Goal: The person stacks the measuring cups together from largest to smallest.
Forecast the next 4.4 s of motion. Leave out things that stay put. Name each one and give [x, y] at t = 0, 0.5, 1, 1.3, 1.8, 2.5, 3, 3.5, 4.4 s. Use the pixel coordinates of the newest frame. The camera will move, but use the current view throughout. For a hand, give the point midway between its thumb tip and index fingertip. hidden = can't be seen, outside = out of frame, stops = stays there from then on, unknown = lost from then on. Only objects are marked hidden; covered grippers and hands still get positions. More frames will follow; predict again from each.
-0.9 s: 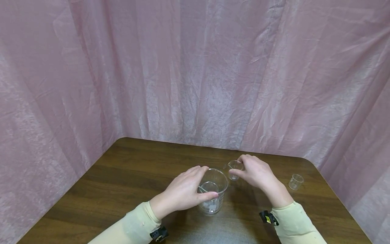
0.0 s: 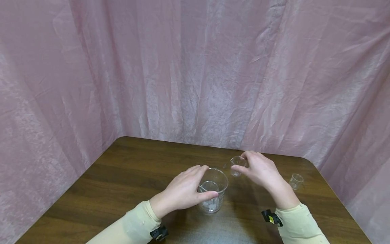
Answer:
medium clear glass measuring cup: [238, 166] [237, 165] [236, 163] [236, 163] [233, 163] [229, 166] [224, 169] [219, 172] [215, 178]
right hand: [234, 164] [234, 162] [234, 162] [232, 160] [230, 161] [226, 163] [221, 165] [216, 168] [211, 173]

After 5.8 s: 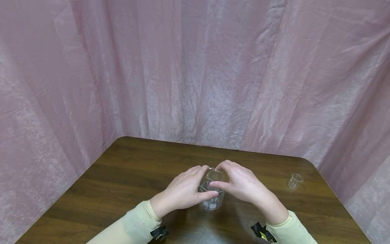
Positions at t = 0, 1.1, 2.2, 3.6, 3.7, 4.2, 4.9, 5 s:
medium clear glass measuring cup: [214, 181] [213, 184] [212, 188] [210, 191] stops
right hand: [212, 177] [210, 181] [210, 185] stops

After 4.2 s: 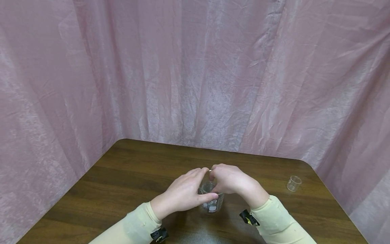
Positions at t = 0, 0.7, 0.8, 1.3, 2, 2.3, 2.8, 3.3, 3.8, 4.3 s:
right hand: [211, 190] [210, 190] [209, 190] [208, 185] [210, 180] [212, 178] [216, 176] [219, 172] [224, 168] [229, 165]

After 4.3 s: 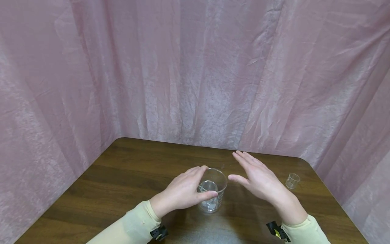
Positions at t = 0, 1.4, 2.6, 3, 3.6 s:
right hand: [229, 164] [243, 160] [254, 163] [257, 164] unknown

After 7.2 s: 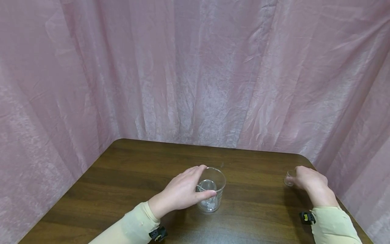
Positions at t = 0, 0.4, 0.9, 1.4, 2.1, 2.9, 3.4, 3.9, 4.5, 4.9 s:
small clear glass measuring cup: [290, 179] [289, 179] [288, 179] [288, 178] [286, 176] [279, 170] [274, 168] [269, 166] [262, 167] [259, 168]
right hand: [289, 177] [289, 178] [287, 177] [286, 177] [284, 174] [277, 168] [271, 167] [266, 166] [260, 166] [257, 167]

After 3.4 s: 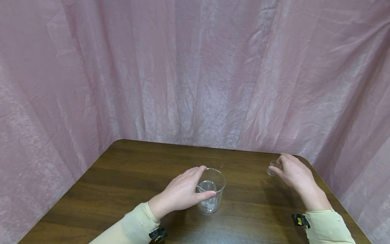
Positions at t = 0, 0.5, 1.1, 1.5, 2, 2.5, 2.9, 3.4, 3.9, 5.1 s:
small clear glass measuring cup: [274, 169] [268, 167] [262, 167] [259, 168] [256, 167] [252, 168] [247, 168] [242, 169] [235, 167] [225, 165]
right hand: [271, 168] [266, 167] [260, 167] [257, 167] [254, 167] [250, 167] [244, 167] [239, 167] [233, 165] [221, 164]

